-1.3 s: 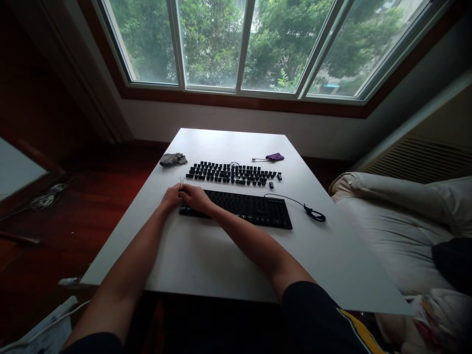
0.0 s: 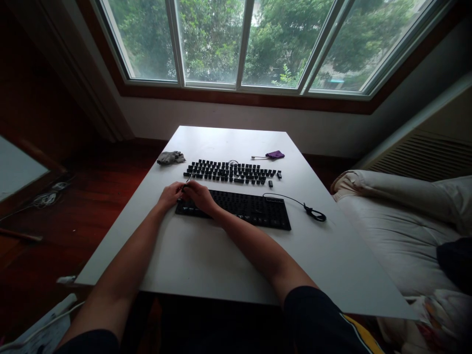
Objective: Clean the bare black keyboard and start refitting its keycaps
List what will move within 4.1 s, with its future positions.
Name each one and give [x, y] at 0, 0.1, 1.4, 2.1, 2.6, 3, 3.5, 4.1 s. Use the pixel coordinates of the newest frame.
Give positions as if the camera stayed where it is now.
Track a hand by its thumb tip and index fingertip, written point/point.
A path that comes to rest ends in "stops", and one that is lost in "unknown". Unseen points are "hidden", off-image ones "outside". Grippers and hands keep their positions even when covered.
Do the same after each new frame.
wire keycap puller: [186, 185] [188, 184] [202, 179] stops
left hand: [184, 192]/[188, 187] [184, 191]/[188, 187] [194, 190]/[195, 182] [188, 187]/[191, 183] [190, 187]/[193, 187] [193, 189]/[193, 183] [193, 191]/[196, 184] [196, 192]/[198, 188]
right hand: [185, 190]/[183, 192] [187, 188]/[187, 190] [200, 181]/[201, 183] [201, 181]/[202, 182] [200, 182]/[201, 184] [202, 181]/[203, 184] stops

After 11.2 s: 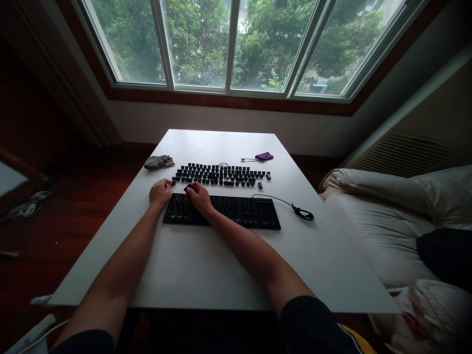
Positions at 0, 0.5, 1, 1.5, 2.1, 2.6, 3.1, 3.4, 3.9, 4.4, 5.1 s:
wire keycap puller: [188, 186] [177, 194] [168, 197] [170, 197] [188, 183] [199, 179] stops
black keycap: hidden hidden hidden hidden [180, 191] [190, 186] stops
left hand: [169, 186]/[172, 185] [174, 187]/[175, 185] [178, 191]/[181, 190] [179, 191]/[181, 190] [178, 190]/[180, 189] [185, 187]/[187, 182] stops
right hand: [187, 188]/[189, 190] [174, 201]/[177, 199] [170, 211]/[173, 210] [172, 211]/[172, 211] [185, 188]/[186, 189] [194, 182]/[196, 182] stops

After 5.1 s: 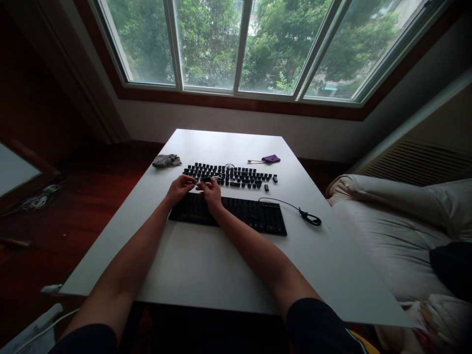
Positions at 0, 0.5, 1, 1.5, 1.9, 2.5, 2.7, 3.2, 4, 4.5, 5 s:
wire keycap puller: [205, 181] [203, 181] [204, 180] [196, 181] [193, 173] [186, 170] [185, 172] [188, 178] [184, 179] stops
right hand: [201, 181]/[204, 182] [199, 184]/[201, 182] [200, 184]/[202, 182] [197, 185]/[199, 184] [198, 185]/[198, 184] [191, 190]/[190, 187] [190, 191]/[190, 189] [192, 188]/[194, 188] [195, 183]/[199, 185] stops

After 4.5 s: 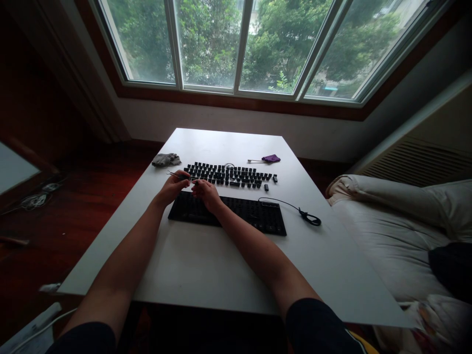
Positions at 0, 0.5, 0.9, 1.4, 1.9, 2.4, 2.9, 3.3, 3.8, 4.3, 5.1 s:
wire keycap puller: [179, 176] [182, 178] [183, 177] [182, 175] [177, 176] [175, 178] [176, 179] [169, 177] stops
black keycap: [194, 182] [196, 182] [195, 182] [195, 181] [198, 183] [197, 185] [196, 184] [192, 180] [187, 180] [185, 181] [183, 182]
left hand: [189, 183]/[189, 177] [192, 186]/[191, 179] [190, 182]/[192, 178] [185, 178]/[186, 175] [180, 177]/[180, 173] [180, 179]/[179, 176] [180, 180]/[180, 177] [170, 175]/[169, 172] [166, 173]/[166, 171] [168, 173]/[168, 171] [171, 174]/[170, 171]
right hand: [198, 180]/[194, 183] [198, 182]/[195, 183] [195, 184]/[195, 186] [198, 181]/[194, 180] [197, 187]/[197, 181] [194, 190]/[195, 186] [194, 185]/[197, 182] [192, 185]/[192, 178] [189, 184]/[186, 180] [187, 183]/[185, 180] [192, 179]/[190, 178]

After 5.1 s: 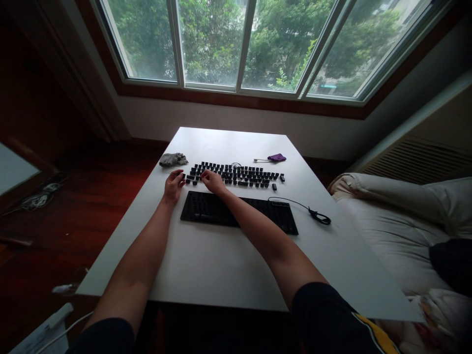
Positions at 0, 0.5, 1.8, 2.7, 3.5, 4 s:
wire keycap puller: [181, 176] [206, 174] [198, 190] [199, 203] [223, 183] [229, 179]
left hand: [184, 175]/[182, 172] [213, 179]/[208, 175] [203, 187]/[205, 186] [203, 187]/[205, 186] [207, 186]/[208, 186] [213, 187]/[215, 185]
right hand: [203, 180]/[201, 179] [217, 184]/[216, 179] [194, 201]/[197, 202] [197, 215]/[195, 215] [220, 186]/[219, 187] [227, 181]/[225, 181]

